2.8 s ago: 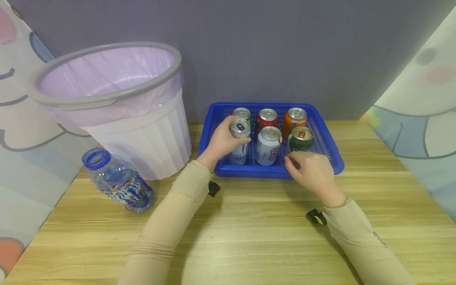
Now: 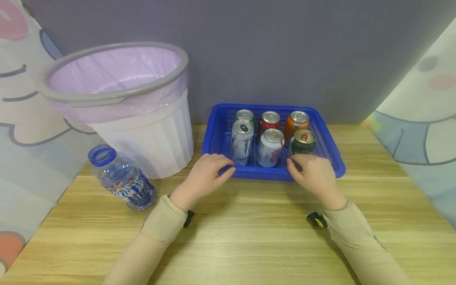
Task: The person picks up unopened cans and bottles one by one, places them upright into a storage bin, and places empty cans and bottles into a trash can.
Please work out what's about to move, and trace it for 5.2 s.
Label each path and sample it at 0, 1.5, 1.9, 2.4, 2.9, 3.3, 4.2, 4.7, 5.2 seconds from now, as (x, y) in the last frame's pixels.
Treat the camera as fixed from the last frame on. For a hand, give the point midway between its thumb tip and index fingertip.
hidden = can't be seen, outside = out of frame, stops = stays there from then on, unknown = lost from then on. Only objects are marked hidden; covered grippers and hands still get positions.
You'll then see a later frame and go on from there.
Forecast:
left hand: (233, 170) (167, 156) (94, 93) (87, 92) (86, 97) (88, 97) stops
right hand: (295, 167) (296, 167) (296, 167) (296, 167) (281, 161) (212, 181) (132, 187) (128, 189) (124, 191)

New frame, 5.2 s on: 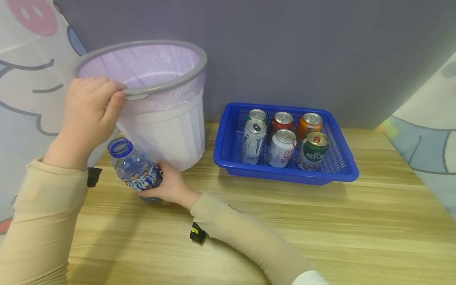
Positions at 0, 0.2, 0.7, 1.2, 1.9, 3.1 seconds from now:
clear plastic bottle with blue label: (136, 170) (136, 170) (141, 173) (148, 171) (166, 166) hidden
right hand: (140, 183) (136, 183) (139, 185) (147, 184) (159, 176) unknown

